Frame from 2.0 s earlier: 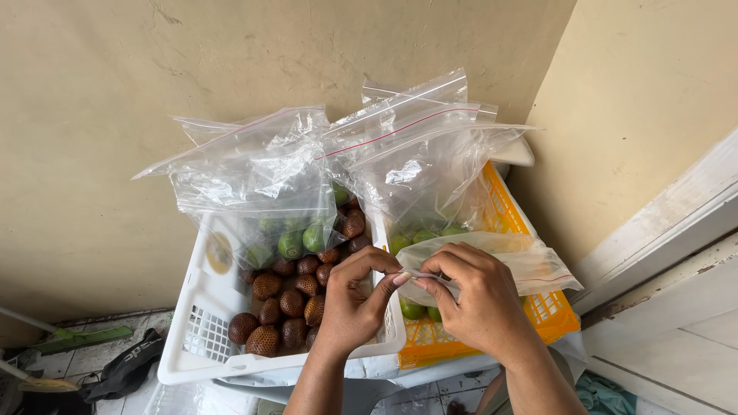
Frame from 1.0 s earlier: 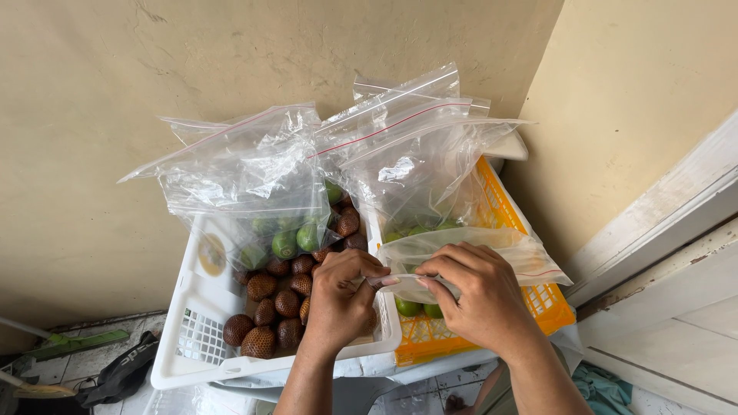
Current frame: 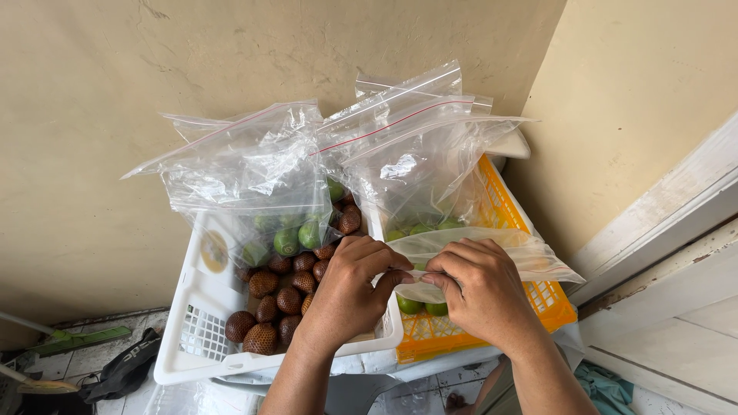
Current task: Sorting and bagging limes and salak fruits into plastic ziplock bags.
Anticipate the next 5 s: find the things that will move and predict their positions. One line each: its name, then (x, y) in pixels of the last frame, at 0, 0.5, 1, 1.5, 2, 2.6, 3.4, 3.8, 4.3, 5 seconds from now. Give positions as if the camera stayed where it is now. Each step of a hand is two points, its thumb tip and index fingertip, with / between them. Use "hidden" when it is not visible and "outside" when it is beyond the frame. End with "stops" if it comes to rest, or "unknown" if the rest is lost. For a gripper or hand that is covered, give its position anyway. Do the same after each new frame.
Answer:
clear ziplock bag of limes: (473, 258) (470, 258) (467, 257) (464, 260) (456, 261) (439, 262) (434, 268) (432, 268) (422, 268) (417, 268)
left hand: (407, 278)/(404, 275) (400, 273)/(401, 267) (396, 273)/(403, 276) (399, 274)/(404, 275) (417, 271)/(414, 269) (426, 274)/(426, 263) (428, 266)/(425, 265) (437, 271)/(436, 262) (471, 270)/(468, 267) (484, 270)/(485, 269)
right hand: (433, 277)/(436, 280) (440, 277)/(442, 277) (438, 279)/(437, 281) (440, 279)/(440, 281) (458, 276)/(454, 279) (461, 269)/(458, 274) (491, 274)/(494, 260) (506, 264)/(511, 257) (518, 265)/(518, 265) (510, 273)/(514, 268)

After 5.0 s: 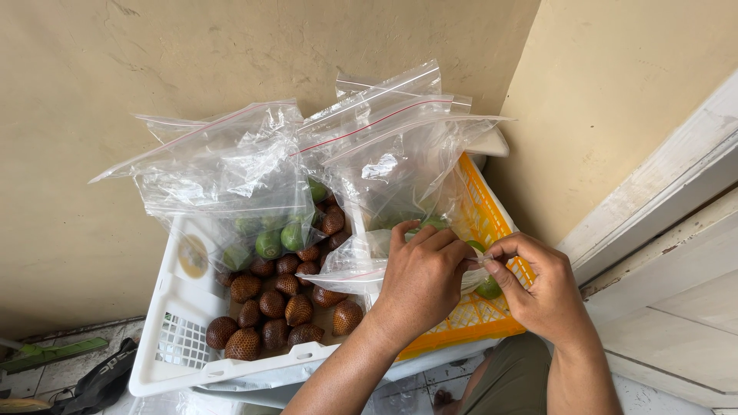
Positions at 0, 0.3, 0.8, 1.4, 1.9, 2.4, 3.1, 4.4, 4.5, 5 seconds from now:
left hand: (463, 265)/(463, 263) (461, 265)/(463, 264) (451, 265)/(451, 265) (455, 277)/(455, 260) (461, 269)/(457, 269) (451, 267)/(457, 264) (459, 267)/(455, 266) (451, 260)/(442, 263) (450, 259)/(443, 262) (439, 257)/(430, 262)
right hand: (488, 266)/(492, 262) (489, 268)/(493, 267) (483, 272)/(488, 265) (480, 270)/(486, 268) (490, 268)/(495, 269) (480, 271)/(483, 266) (490, 264)/(485, 265) (474, 263)/(471, 263) (475, 262)/(471, 262) (464, 261)/(458, 264)

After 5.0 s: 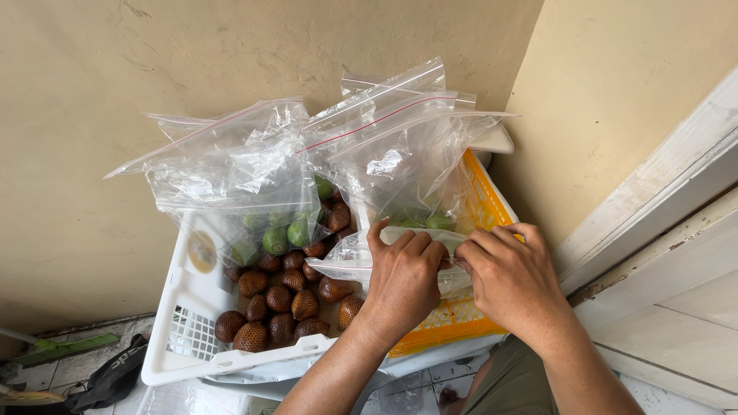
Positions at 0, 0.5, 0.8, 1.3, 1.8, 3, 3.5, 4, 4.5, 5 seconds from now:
clear ziplock bag of limes: (413, 258) (417, 259) (430, 263) (441, 263) (448, 260) (463, 249) (463, 248) (467, 251) (469, 252) (448, 255)
empty clear ziplock bag: hidden hidden (487, 193) (457, 199) (457, 217) (472, 264) (440, 271) hidden hidden hidden
left hand: (445, 256)/(437, 261) (439, 257)/(431, 261) (434, 264)/(426, 264) (427, 267)/(425, 268) (423, 264)/(422, 263) (414, 263)/(412, 267) (405, 266)/(402, 269) (399, 273)/(396, 276) (392, 279)/(394, 280) (373, 251)/(373, 250)
right hand: (471, 260)/(464, 263) (459, 262)/(459, 261) (468, 262)/(468, 260) (476, 260)/(467, 265) (461, 260)/(460, 260) (445, 264)/(446, 258) (441, 261)/(439, 261) (436, 271)/(431, 266) (424, 272)/(418, 276) (469, 255)/(469, 247)

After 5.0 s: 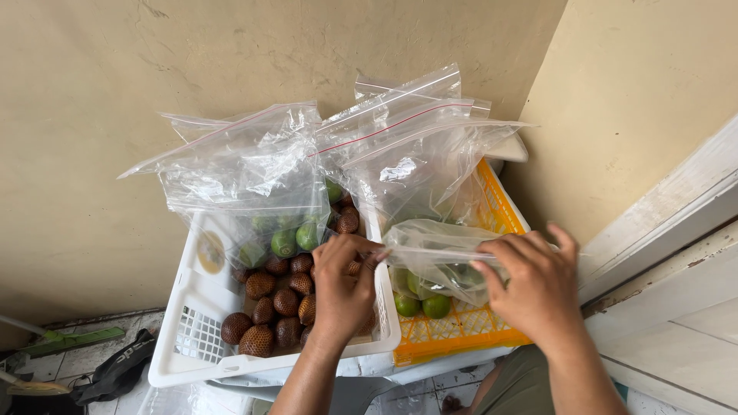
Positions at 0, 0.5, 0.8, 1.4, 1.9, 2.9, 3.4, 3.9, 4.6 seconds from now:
clear ziplock bag of limes: (459, 261) (456, 251) (459, 240) (454, 232) (456, 215) (258, 166) (246, 218) (252, 229) (242, 223)
left hand: (382, 255)/(382, 255) (365, 217)/(364, 219) (374, 214)/(343, 187) (406, 261)/(388, 242) (380, 223)/(377, 233) (179, 199)/(143, 196) (234, 242)/(194, 231) (241, 245)/(210, 247) (247, 242)/(209, 215)
right hand: (480, 261)/(480, 252) (528, 234)/(592, 198) (549, 219)/(544, 227) (502, 260)/(507, 263) (529, 225)/(532, 234) (346, 168)/(351, 182) (311, 213)/(326, 186) (322, 223)/(312, 201) (315, 236)/(295, 199)

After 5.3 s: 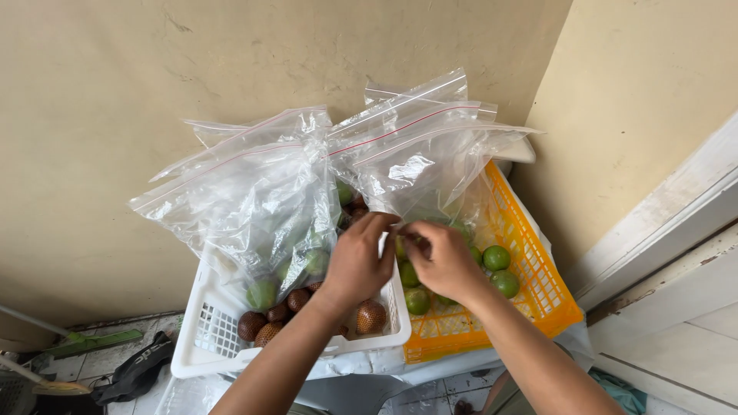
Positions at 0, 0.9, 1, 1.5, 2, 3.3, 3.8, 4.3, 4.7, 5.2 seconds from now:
left hand: (390, 233)/(401, 223) (501, 183)/(509, 163) (494, 181)/(494, 156) (488, 186)/(495, 159) (490, 193)/(492, 173) (501, 139)/(487, 151) (502, 140)/(485, 148) (519, 203)/(494, 188) (445, 192)/(465, 208) (480, 247)/(422, 197)
right hand: (402, 242)/(396, 237) (498, 181)/(499, 166) (497, 178)/(501, 155) (494, 172)/(495, 175) (499, 176)/(502, 184) (495, 192)/(511, 165) (485, 206)/(507, 189) (491, 250)/(489, 239) (533, 251)/(575, 222) (598, 253)/(609, 239)

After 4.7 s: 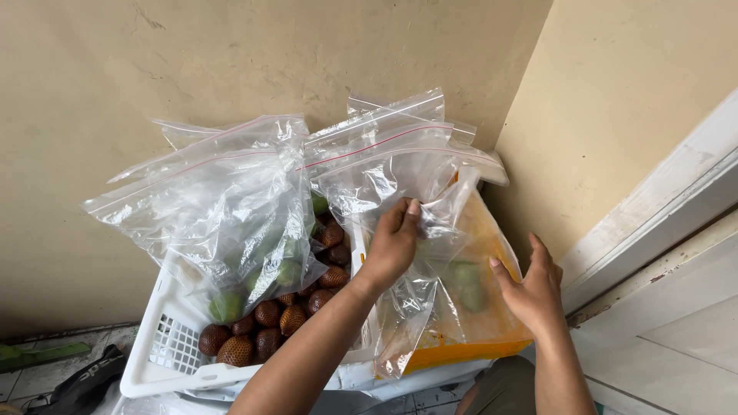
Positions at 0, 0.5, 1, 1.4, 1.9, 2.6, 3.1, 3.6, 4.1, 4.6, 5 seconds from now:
left hand: (412, 205)/(431, 221) (444, 258)/(392, 209) (450, 265)/(434, 261) (428, 263)/(430, 267) (437, 277)/(425, 276) (431, 288)/(441, 264) (375, 206)/(362, 215) (382, 292)/(394, 295) (365, 243)/(392, 251) (391, 269)/(395, 284) (377, 287)/(386, 284)
right hand: (494, 262)/(532, 236) (552, 265)/(562, 252) (448, 289)/(441, 266) (437, 297)/(437, 260) (465, 272)/(458, 265) (533, 271)/(533, 256) (573, 265)/(578, 248) (554, 276)/(541, 266) (508, 292)/(499, 307) (545, 264)/(550, 264) (574, 266)/(559, 274)

